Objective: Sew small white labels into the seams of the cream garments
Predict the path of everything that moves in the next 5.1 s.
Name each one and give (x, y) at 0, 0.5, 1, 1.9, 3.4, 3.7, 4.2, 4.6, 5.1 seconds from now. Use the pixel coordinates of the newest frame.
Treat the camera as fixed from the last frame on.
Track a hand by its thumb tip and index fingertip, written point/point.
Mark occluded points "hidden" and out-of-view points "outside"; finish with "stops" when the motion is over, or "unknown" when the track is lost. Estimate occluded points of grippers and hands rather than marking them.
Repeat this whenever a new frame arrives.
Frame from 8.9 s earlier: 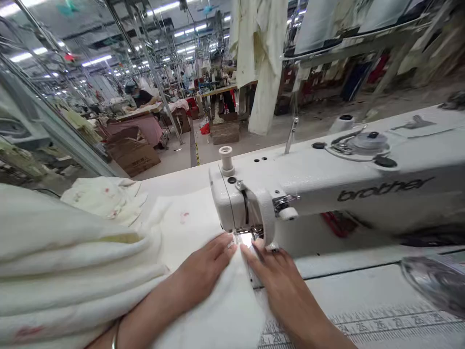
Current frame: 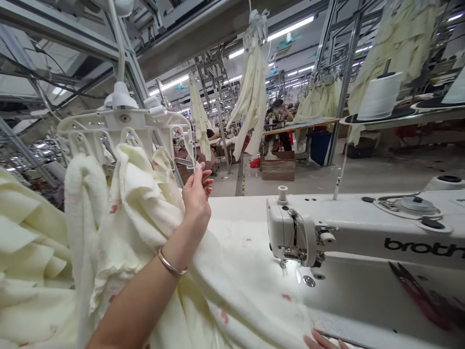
cream garment with pink print: (186, 254) (173, 247) (173, 247) (203, 254) (208, 258) stops
small white label: (198, 167) (284, 313) (283, 291) (294, 295) (295, 294) (296, 301) stops
left hand: (200, 166)/(203, 164) (280, 319)/(279, 342) (279, 279)/(270, 285) (288, 284)/(285, 290) (289, 308)/(298, 298) (292, 342)/(300, 308) stops

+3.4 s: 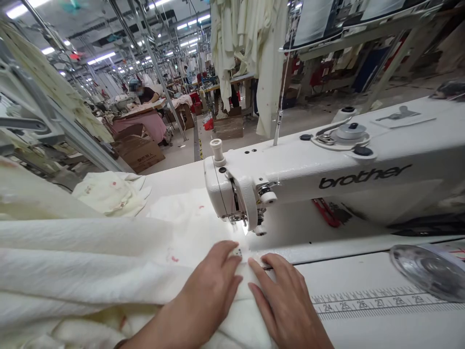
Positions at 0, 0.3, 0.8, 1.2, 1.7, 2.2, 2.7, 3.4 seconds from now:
cream garment with pink print: (134, 267) (136, 267) (134, 267) (134, 267) (137, 266) (131, 258) (135, 254) (136, 252)
small white label: (240, 254) (243, 257) (242, 255) (243, 254) (243, 254) (238, 236) (237, 235) (235, 230)
left hand: (236, 271)/(244, 256) (241, 296)/(246, 262) (239, 296)/(245, 263) (239, 293)/(247, 262) (240, 293)/(247, 263) (232, 270)/(236, 245) (229, 267)/(237, 243) (227, 261)/(234, 239)
right hand: (257, 282)/(251, 261) (258, 282)/(251, 261) (257, 283)/(251, 261) (257, 283)/(251, 261) (267, 263)/(257, 246) unknown

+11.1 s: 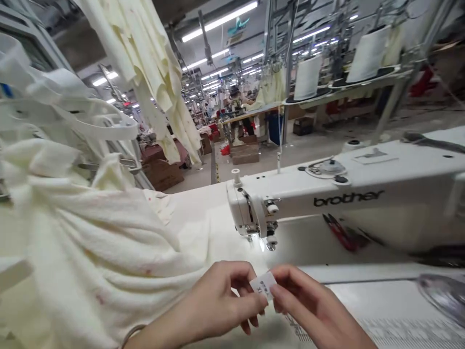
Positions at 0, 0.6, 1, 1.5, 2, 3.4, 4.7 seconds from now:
cream garment with pink print: (116, 252) (116, 252) (116, 252) (163, 258) (167, 256) (165, 254) (164, 250)
small white label: (264, 286) (263, 280) (245, 247) (248, 256) (257, 261) (255, 260) (254, 250)
left hand: (272, 306)/(262, 310) (267, 272)/(254, 279) (245, 247)/(241, 253) (240, 248)/(241, 254) (251, 257)/(250, 261) (245, 281)/(257, 265) (244, 276)/(254, 262)
right hand: (275, 285)/(268, 292) (266, 269)/(272, 293) (282, 286)/(275, 277) (271, 282)/(271, 293) (270, 286)/(264, 266) (269, 287)/(263, 266) unknown

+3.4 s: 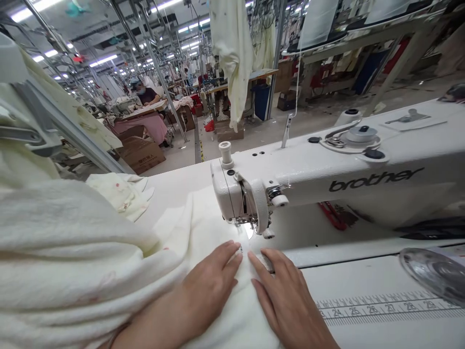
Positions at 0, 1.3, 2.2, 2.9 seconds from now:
cream garment with pink print: (127, 264) (130, 254) (133, 253) (134, 257)
small white label: (243, 249) (241, 237) (237, 235) (237, 228)
left hand: (231, 275)/(244, 256) (230, 267)/(241, 250) (227, 259)/(238, 241) (226, 249)/(236, 235)

